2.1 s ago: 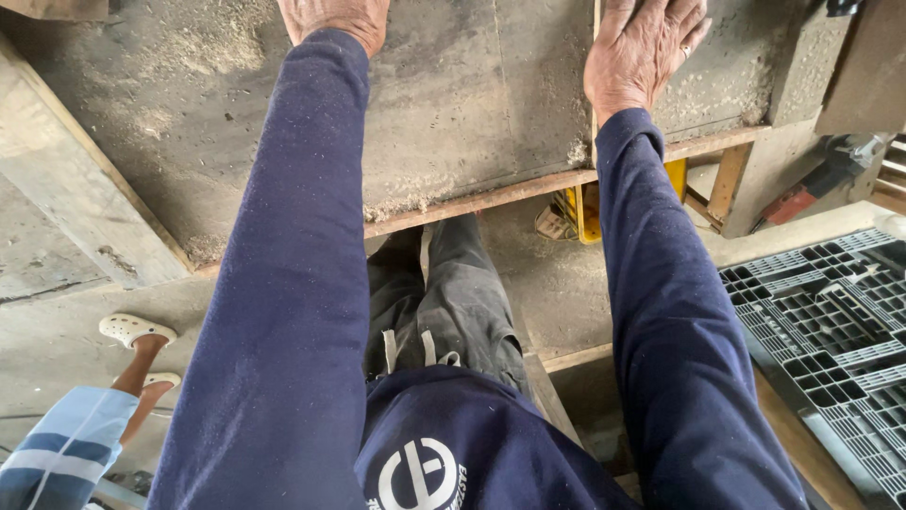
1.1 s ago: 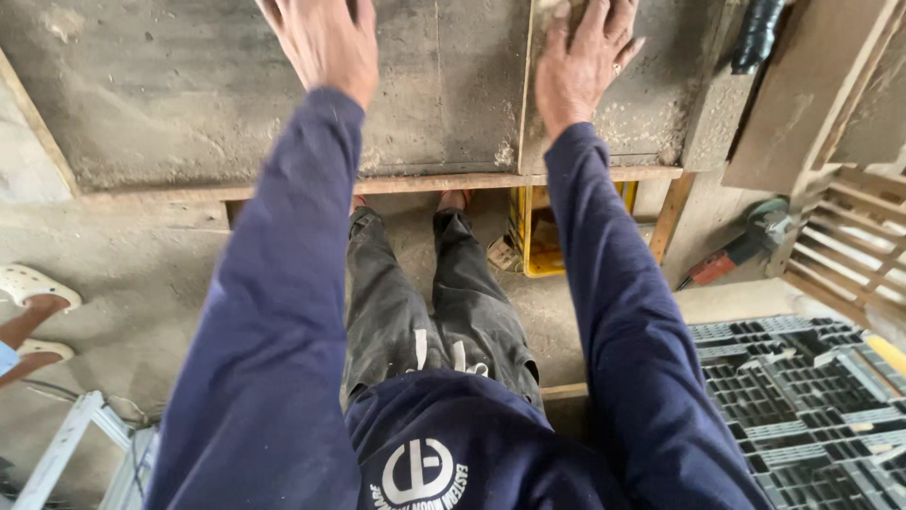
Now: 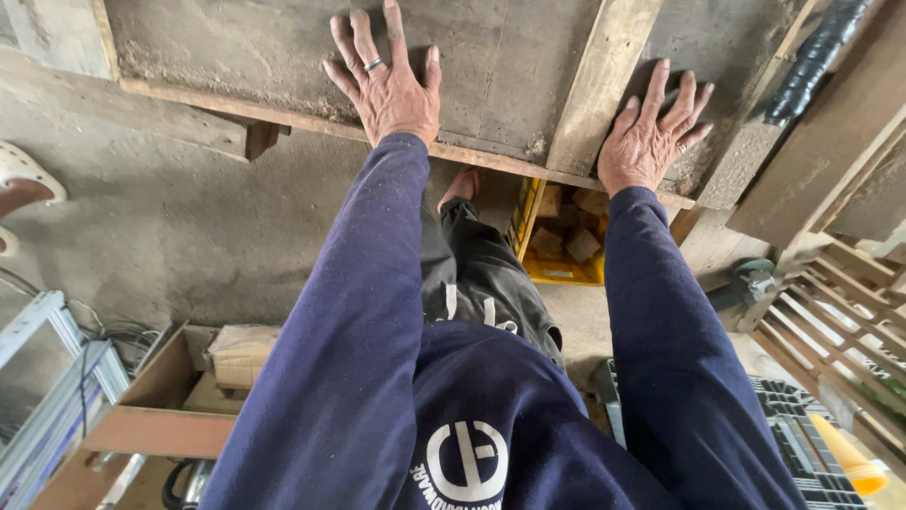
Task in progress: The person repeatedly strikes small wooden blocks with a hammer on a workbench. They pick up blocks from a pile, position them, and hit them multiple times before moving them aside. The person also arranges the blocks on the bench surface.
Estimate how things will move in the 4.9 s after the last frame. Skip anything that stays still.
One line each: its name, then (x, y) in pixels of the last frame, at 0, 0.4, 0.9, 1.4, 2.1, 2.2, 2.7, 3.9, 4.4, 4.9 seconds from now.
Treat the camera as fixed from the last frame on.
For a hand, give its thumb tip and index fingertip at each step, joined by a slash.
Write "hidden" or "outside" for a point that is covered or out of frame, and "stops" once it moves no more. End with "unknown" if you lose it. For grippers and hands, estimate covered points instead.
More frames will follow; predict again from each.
orange-brown wooden block: hidden hidden hidden hidden hidden hidden outside outside (371, 7) (356, 1)
weathered brown wooden block: hidden hidden hidden hidden hidden hidden outside outside (296, 30) (287, 19)
left hand: (433, 50)/outside (437, 48)/(394, 4) (442, 48)/(399, 5) (437, 51)/(390, 5) (432, 47)/outside (431, 34)/outside (441, 80)/(386, 11) outside (319, 86)/outside (323, 80)/outside
right hand: (636, 103)/(665, 61) (640, 101)/(665, 62) (640, 102)/(666, 64) (638, 104)/(662, 63) (632, 106)/(664, 63) (637, 100)/(677, 54) (659, 141)/(695, 102) (440, 48)/outside outside (379, 81)/outside

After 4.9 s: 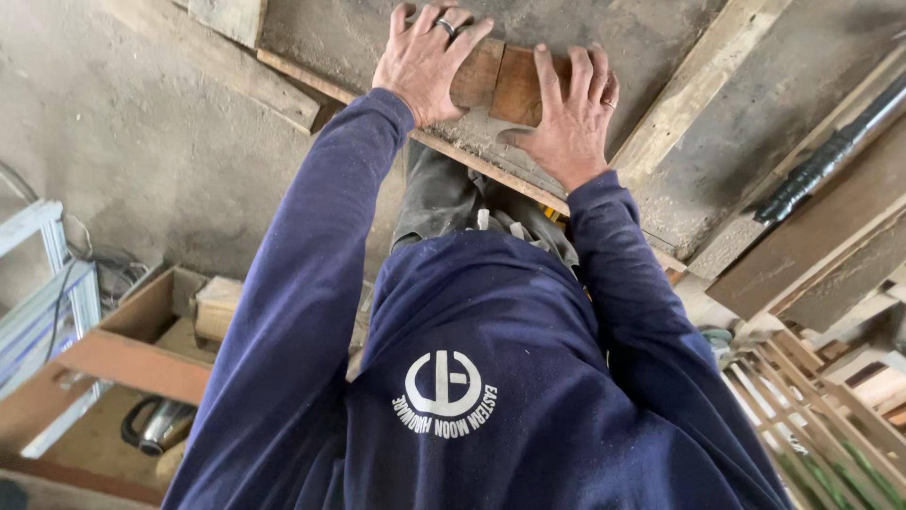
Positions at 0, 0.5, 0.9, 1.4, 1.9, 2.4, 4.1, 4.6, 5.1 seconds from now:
orange-brown wooden block: (535, 88) (514, 93) (520, 148) (683, 210) (693, 233) (685, 236) (720, 201) stops
weathered brown wooden block: (462, 74) (448, 72) (405, 86) (449, 98) (548, 160) (585, 185) (594, 145) (597, 143) (588, 126)
pale wooden block: hidden hidden hidden hidden hidden hidden outside (511, 103) (519, 87)
left hand: (458, 115)/(483, 19) (442, 110)/(478, 25) (390, 127)/(433, 60) (438, 142)/(464, 66) (522, 194)/(571, 135) (555, 213)/(616, 154) outside (494, 126)/(542, 67) (506, 129)/(557, 48)
right hand: (508, 131)/(545, 53) (506, 125)/(531, 48) (493, 165)/(527, 111) (638, 228)/(701, 189) (658, 245)/(702, 200) (653, 244)/(691, 203) (586, 106)/(587, 108) (599, 101)/(601, 85) (593, 96)/(597, 91)

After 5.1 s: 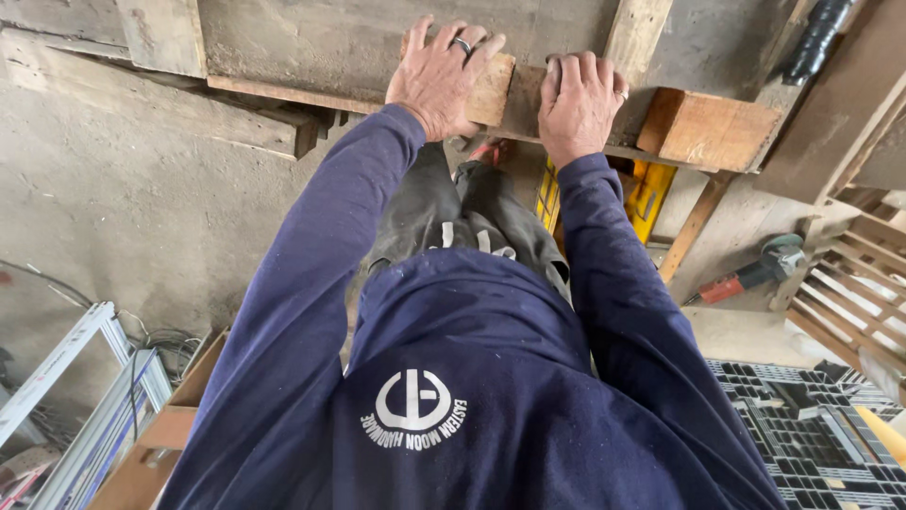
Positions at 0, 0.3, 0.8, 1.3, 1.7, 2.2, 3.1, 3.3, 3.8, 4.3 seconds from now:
weathered brown wooden block: (552, 102) (539, 103) (573, 138) (588, 159) (577, 193) (457, 95) (484, 80) (434, 64) (398, 58) (417, 33)
pale wooden block: (467, 86) (464, 80) (481, 100) (482, 96) (540, 93) (588, 120) (574, 96) (579, 85) (570, 91) (579, 102)
left hand: (475, 130)/(498, 32) (469, 120)/(491, 24) (453, 136)/(482, 37) (457, 126)/(475, 38) (512, 149)/(521, 40) (362, 98)/(292, 25) (452, 109)/(463, 14) (404, 99)/(407, 5) (369, 93)/outside (517, 157)/(546, 47)
right hand: (552, 68)/(555, 61) (552, 61)/(554, 61) (621, 95)/(631, 61) (565, 191)/(602, 133) (557, 226)/(614, 172) (463, 117)/(454, 33) (544, 132)/(611, 51) (573, 131)/(616, 50) (571, 125)/(604, 54) (614, 153)/(695, 124)

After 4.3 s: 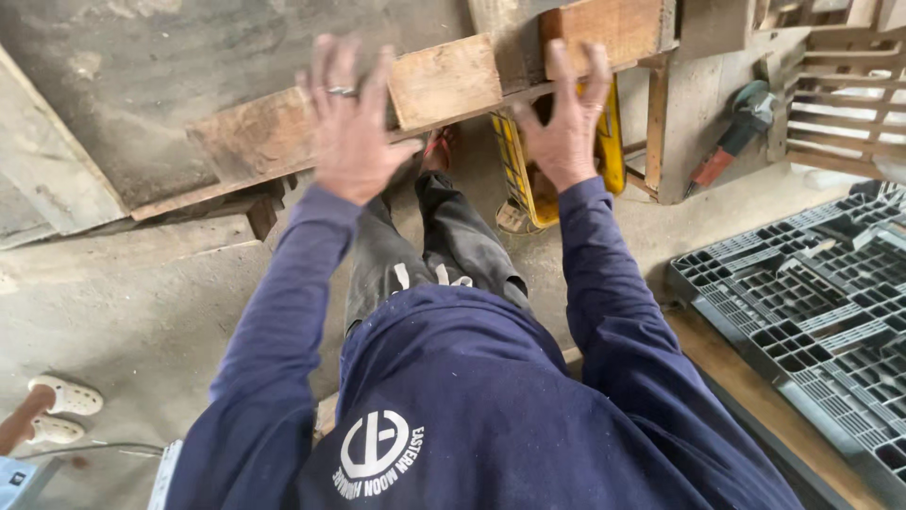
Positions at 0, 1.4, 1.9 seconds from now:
pale wooden block: (444, 82) (405, 86) (391, 83)
long brown wooden plank: (715, 25) outside outside
left hand: (421, 157)/(382, 52) (485, 103)/(471, 38) (469, 105)/(456, 42)
right hand: (515, 108)/(560, 44) (648, 15)/outside (614, 22)/outside

